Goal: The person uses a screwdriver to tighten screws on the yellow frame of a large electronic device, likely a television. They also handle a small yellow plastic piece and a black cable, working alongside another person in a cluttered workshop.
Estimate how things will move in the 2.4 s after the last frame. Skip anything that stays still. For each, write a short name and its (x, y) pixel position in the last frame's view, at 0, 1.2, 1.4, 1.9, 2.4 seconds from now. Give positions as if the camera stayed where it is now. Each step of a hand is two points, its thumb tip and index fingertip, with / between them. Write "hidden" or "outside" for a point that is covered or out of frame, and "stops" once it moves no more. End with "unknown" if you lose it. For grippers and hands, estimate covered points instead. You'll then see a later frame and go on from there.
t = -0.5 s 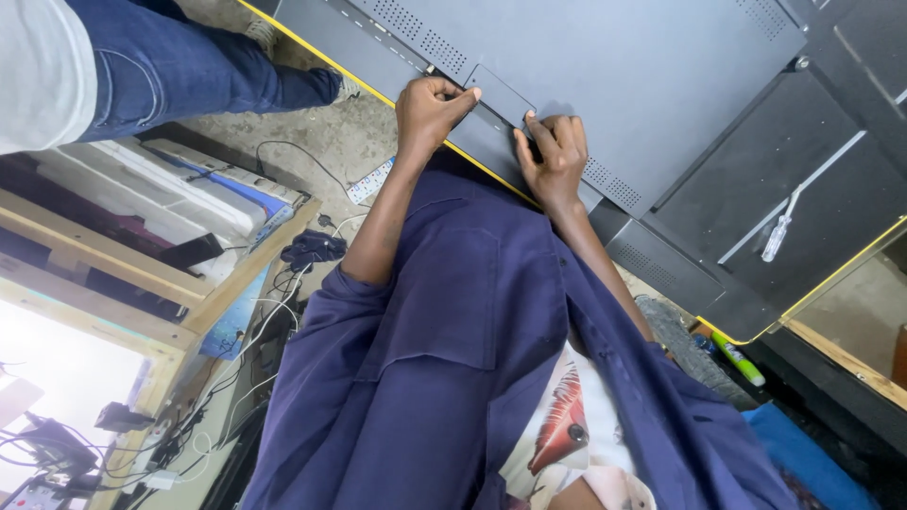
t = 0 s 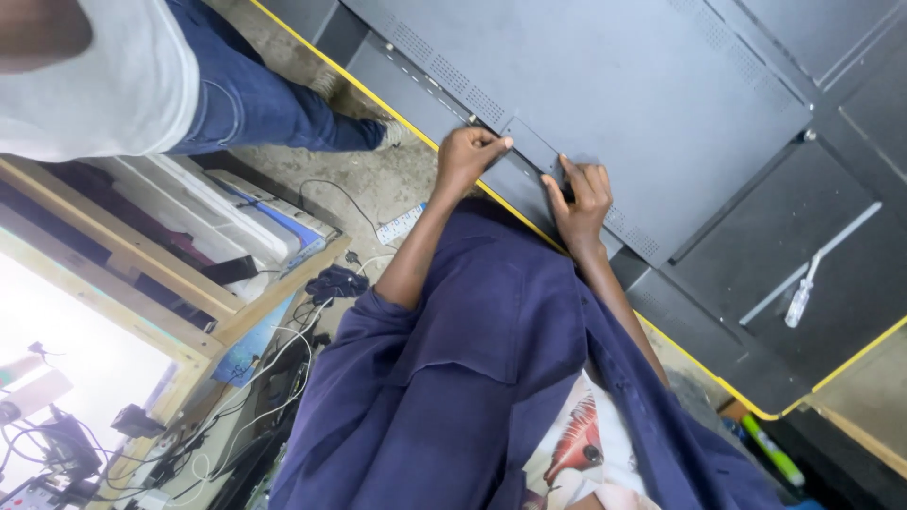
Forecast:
left hand: (509, 144)/(501, 146) (603, 200)/(569, 230) (640, 229)/(602, 248) (651, 308)/(627, 297) (633, 326)/(616, 312)
right hand: (545, 174)/(560, 158) (597, 235)/(594, 217) (635, 269)/(635, 251) (662, 351)/(669, 337) (652, 398)/(659, 387)

